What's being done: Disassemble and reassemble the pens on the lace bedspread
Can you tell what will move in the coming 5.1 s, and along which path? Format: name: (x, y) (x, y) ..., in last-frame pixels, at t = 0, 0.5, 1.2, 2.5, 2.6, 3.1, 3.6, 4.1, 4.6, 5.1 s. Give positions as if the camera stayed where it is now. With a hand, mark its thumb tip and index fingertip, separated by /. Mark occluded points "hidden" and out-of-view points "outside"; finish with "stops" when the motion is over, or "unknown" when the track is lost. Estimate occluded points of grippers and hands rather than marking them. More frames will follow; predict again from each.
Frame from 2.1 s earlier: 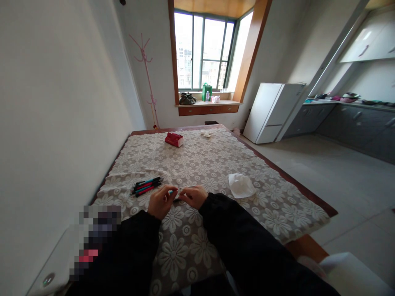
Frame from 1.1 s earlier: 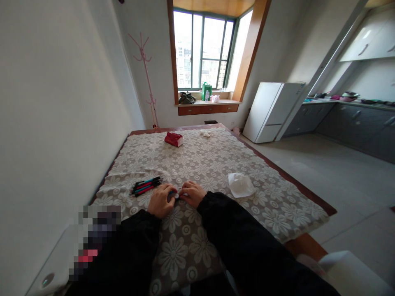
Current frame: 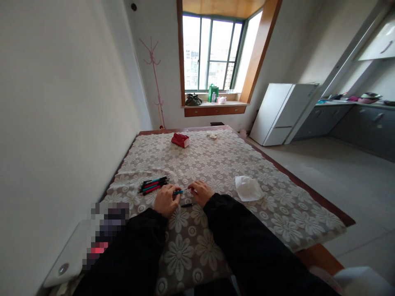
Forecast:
black pen grip section: (186, 206) (186, 206) (186, 206) (187, 193) (188, 188) (188, 200) (191, 203) stops
thin pen ink refill: (186, 190) hidden hidden hidden hidden hidden (192, 187) (193, 187) (195, 187) (191, 187)
left hand: (178, 194)/(181, 191) (182, 195)/(186, 193) (182, 195)/(187, 193) (178, 192)/(182, 190) (178, 192)/(182, 189) (176, 194)/(180, 190) (178, 194)/(182, 190) (183, 195)/(187, 189) (184, 198)/(190, 191) (177, 196)/(180, 190)
right hand: (192, 191)/(188, 189) (190, 193)/(186, 188) (188, 194)/(185, 190) (187, 195)/(187, 194) (190, 190)/(188, 188) (190, 195)/(190, 194) (203, 184)/(197, 184) (202, 183)/(199, 182) (207, 185)/(204, 184) (199, 182)/(196, 182)

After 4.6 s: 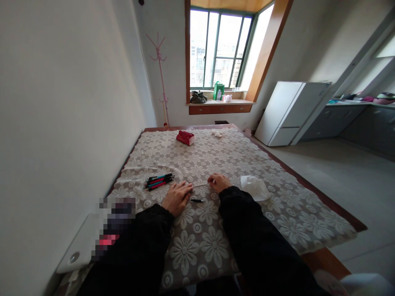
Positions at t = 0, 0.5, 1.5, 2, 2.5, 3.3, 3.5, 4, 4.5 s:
thin pen ink refill: (200, 185) (196, 185) (191, 185) (191, 186) (192, 186) (199, 184) (199, 183) (198, 185) (197, 187)
left hand: (189, 195)/(195, 189) (182, 193)/(185, 188) (186, 187)/(187, 184) (182, 186)/(185, 183) (186, 191)/(189, 187) (189, 192)/(191, 188) stops
right hand: (212, 183)/(208, 183) (205, 180)/(201, 180) (194, 189)/(193, 188) (195, 193)/(193, 191) (197, 187)/(196, 188) (213, 180)/(209, 181) (213, 180)/(209, 181) (211, 180)/(207, 181) (204, 185)/(202, 185)

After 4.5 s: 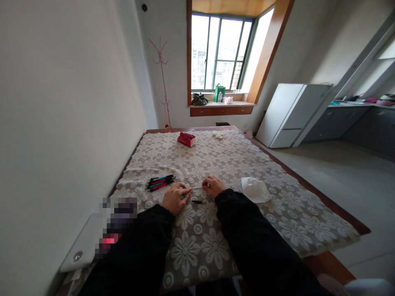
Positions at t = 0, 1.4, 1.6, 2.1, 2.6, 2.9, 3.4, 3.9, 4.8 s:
blue pen barrel: (185, 195) (178, 190) (178, 189) (180, 190) (181, 191) (181, 191) (182, 192) (183, 192) (180, 190)
black pen grip section: (197, 202) (181, 182) (181, 182) (183, 184) (184, 188) (185, 191) (185, 191) hidden hidden
left hand: (189, 194)/(193, 190) (183, 184)/(181, 180) (183, 185)/(182, 181) (184, 187)/(184, 183) (186, 191)/(186, 188) (187, 192)/(186, 188) (187, 192)/(186, 189) (186, 192)/(184, 189) (184, 190)/(182, 186)
right hand: (205, 187)/(203, 187) (205, 183)/(203, 185) (205, 183)/(203, 185) (204, 183)/(200, 182) (203, 184)/(198, 184) (200, 186)/(196, 189) (199, 187)/(194, 189) (189, 189)/(184, 189) (182, 186)/(180, 189)

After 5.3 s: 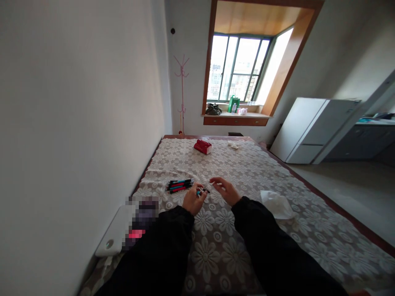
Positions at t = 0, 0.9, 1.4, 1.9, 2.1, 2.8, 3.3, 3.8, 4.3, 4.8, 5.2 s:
blue pen barrel: (199, 192) hidden hidden (205, 197) (204, 195) (206, 197) (205, 195) (206, 197) (205, 190) stops
black pen grip section: (206, 190) (224, 182) (220, 184) (214, 190) (212, 192) (211, 197) (212, 194) (212, 196) (215, 189) stops
left hand: (206, 192)/(204, 189) (208, 191)/(208, 197) (210, 194)/(209, 201) (210, 196)/(209, 193) (207, 197)/(209, 192) (207, 200)/(210, 197) (205, 199)/(209, 196) (206, 198)/(208, 196) (201, 186)/(200, 191) (200, 184)/(194, 182) (201, 185)/(197, 187)
right hand: (214, 184)/(211, 181) (224, 184)/(227, 181) (220, 188)/(222, 183) (214, 193)/(214, 188) (212, 194)/(212, 190) (213, 193)/(217, 203) (213, 195)/(213, 197) (213, 194)/(214, 198) (218, 190)/(216, 190) (217, 190)/(217, 195) (217, 191)/(218, 198)

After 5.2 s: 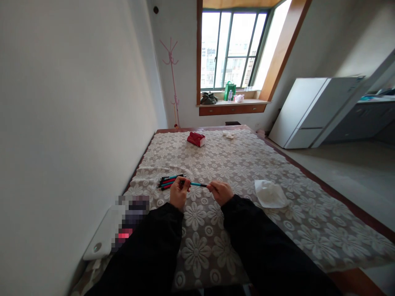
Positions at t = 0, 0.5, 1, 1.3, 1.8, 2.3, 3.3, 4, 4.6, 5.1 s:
blue pen barrel: (195, 184) (195, 184) (195, 183) (196, 185) (195, 184) (196, 184) (205, 189) (213, 173) (202, 183) hidden
black pen grip section: (204, 186) (204, 186) (204, 184) (205, 187) (205, 188) (205, 190) hidden (211, 183) (202, 194) hidden
bunch of colored pens: (169, 183) (169, 183) (169, 183) (169, 183) (169, 183) (169, 183) (169, 183) (174, 182) (187, 180) (194, 187)
left hand: (191, 180)/(188, 182) (188, 179)/(186, 180) (189, 179)/(189, 181) (190, 180)/(190, 181) (189, 180)/(189, 181) (196, 184)/(197, 183) (205, 192)/(207, 192) (177, 186)/(175, 179) (191, 181)/(191, 179) (201, 189)/(197, 183)
right hand: (208, 186)/(210, 192) (207, 187)/(209, 194) (207, 186)/(206, 187) (208, 186)/(210, 192) (206, 189)/(206, 191) (203, 192)/(201, 191) (207, 185)/(208, 178) (212, 181)/(213, 176) (202, 194)/(200, 182) (200, 198)/(196, 181)

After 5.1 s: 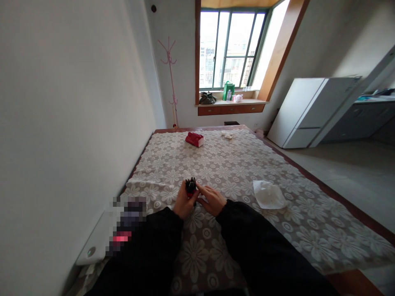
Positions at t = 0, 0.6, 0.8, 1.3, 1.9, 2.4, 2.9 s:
bunch of colored pens: (191, 188) (193, 191) (198, 201) (207, 194) (209, 187) (198, 169) (194, 171)
left hand: (198, 190)/(194, 184) (200, 193)/(198, 189) (204, 203)/(204, 202) (208, 209)/(208, 196) (205, 207)/(197, 184) (204, 203)/(191, 182) (200, 197)/(189, 182)
right hand: (197, 199)/(193, 181) (199, 201)/(195, 182) (194, 213)/(191, 187) (202, 194)/(201, 193) (202, 188)/(206, 187) (202, 172)/(198, 169) (201, 177)/(196, 172)

